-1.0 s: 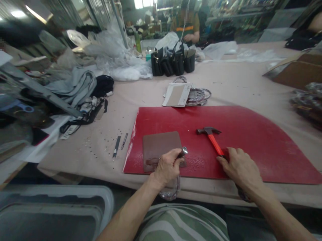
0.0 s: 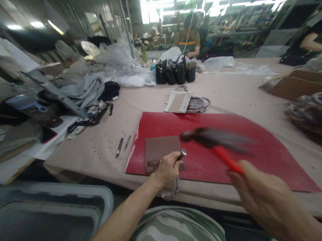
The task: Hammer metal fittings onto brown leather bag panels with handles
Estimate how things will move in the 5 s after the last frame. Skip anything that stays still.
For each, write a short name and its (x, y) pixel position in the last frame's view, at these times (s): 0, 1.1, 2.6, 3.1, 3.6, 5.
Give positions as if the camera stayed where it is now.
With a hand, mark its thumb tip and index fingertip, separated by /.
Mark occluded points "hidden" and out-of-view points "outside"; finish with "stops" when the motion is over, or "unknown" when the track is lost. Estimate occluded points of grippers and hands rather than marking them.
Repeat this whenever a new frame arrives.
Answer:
claw hammer with red and black handle: (239, 170) (220, 163) stops
two-pronged metal punch: (181, 155) (160, 143) hidden hidden hidden (109, 150)
left hand: (179, 162)/(185, 160) (166, 149)/(168, 148) unknown
right hand: (226, 178)/(237, 185) (180, 170)/(178, 159) unknown

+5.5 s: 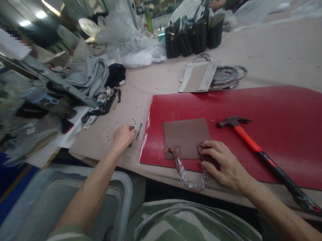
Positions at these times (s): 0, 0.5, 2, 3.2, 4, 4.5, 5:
claw hammer with red and black handle: (259, 153) (259, 153) (259, 153) (259, 153) hidden hidden (273, 165)
flat dark metal chisel: (131, 134) (131, 135) (175, 146) (180, 149) (181, 147) stops
left hand: (135, 130)/(132, 132) (133, 135)/(131, 139) (176, 150)/(176, 144) (182, 151)/(184, 148) (183, 152)/(186, 149) stops

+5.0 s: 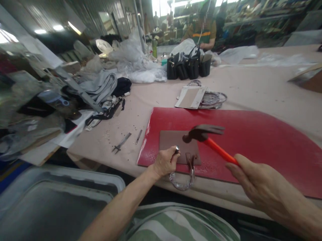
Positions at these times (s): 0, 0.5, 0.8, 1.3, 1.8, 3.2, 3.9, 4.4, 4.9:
claw hammer with red and black handle: (236, 163) (229, 162) (229, 162) (229, 162) (229, 162) (230, 161) (234, 169) (244, 166) (222, 151)
right hand: (225, 163)/(234, 172) (198, 158)/(197, 152) (190, 160)/(189, 155) (189, 159)/(189, 154) (190, 159)/(189, 155) (225, 160)/(227, 158) (231, 166)/(239, 178) (231, 165)/(239, 178) (190, 159)/(191, 148)

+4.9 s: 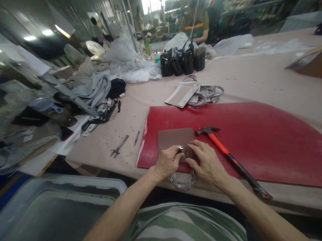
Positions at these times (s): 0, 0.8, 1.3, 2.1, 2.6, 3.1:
flat dark metal chisel: (180, 150) (130, 138) (131, 145) stops
thin round metal hole punch: (137, 139) (137, 139) (137, 136) (173, 145) (175, 148) (178, 148)
left hand: (182, 151)/(183, 150) (133, 139)/(132, 141) (141, 135)/(139, 136) (175, 145)/(175, 146) (178, 149)/(180, 151) (179, 150)/(181, 153)
right hand: (190, 157)/(190, 145) (184, 159)/(182, 147) (185, 160)/(182, 148) (185, 161)/(183, 149) (208, 150)/(208, 144) (217, 149)/(224, 159)

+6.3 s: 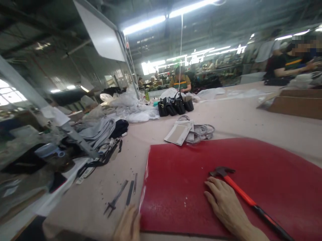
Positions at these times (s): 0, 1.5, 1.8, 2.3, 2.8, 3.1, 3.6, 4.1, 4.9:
brown leather bag panel with wrapped handle: (179, 133) (172, 157) (170, 186) (170, 186) (165, 183) (178, 185) (183, 187) stops
two-pronged metal punch: (116, 199) (116, 199) (116, 199) (116, 199) (116, 199) (116, 199) (116, 199) (114, 196) (140, 200)
right hand: (207, 190)/(204, 184) (206, 189)/(205, 182) (207, 189)/(205, 186) (204, 190)/(205, 186) (205, 190)/(205, 186) (187, 203)/(183, 188) (188, 209)/(181, 190) (186, 211)/(180, 191) (185, 211)/(181, 191)

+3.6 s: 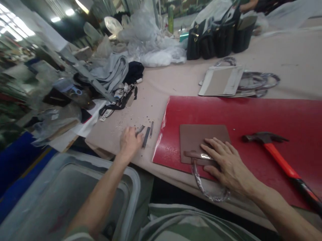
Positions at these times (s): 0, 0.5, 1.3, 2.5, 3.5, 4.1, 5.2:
claw hammer with red and black handle: (291, 174) (291, 174) (291, 174) (291, 174) (291, 174) (309, 196) hidden
two-pronged metal punch: (138, 133) (134, 137) (158, 145) (178, 147) (183, 148) (190, 149) (189, 148)
left hand: (143, 134)/(140, 131) (135, 137)/(134, 137) (163, 149)/(164, 145) (185, 151)/(186, 149) (187, 152)/(190, 150) (189, 155)/(194, 151) (188, 154)/(193, 152)
right hand: (206, 162)/(201, 146) (204, 163)/(201, 146) (203, 163)/(202, 146) (203, 164)/(202, 146) (206, 163)/(204, 148) (280, 173)/(291, 187) (284, 173)/(293, 186)

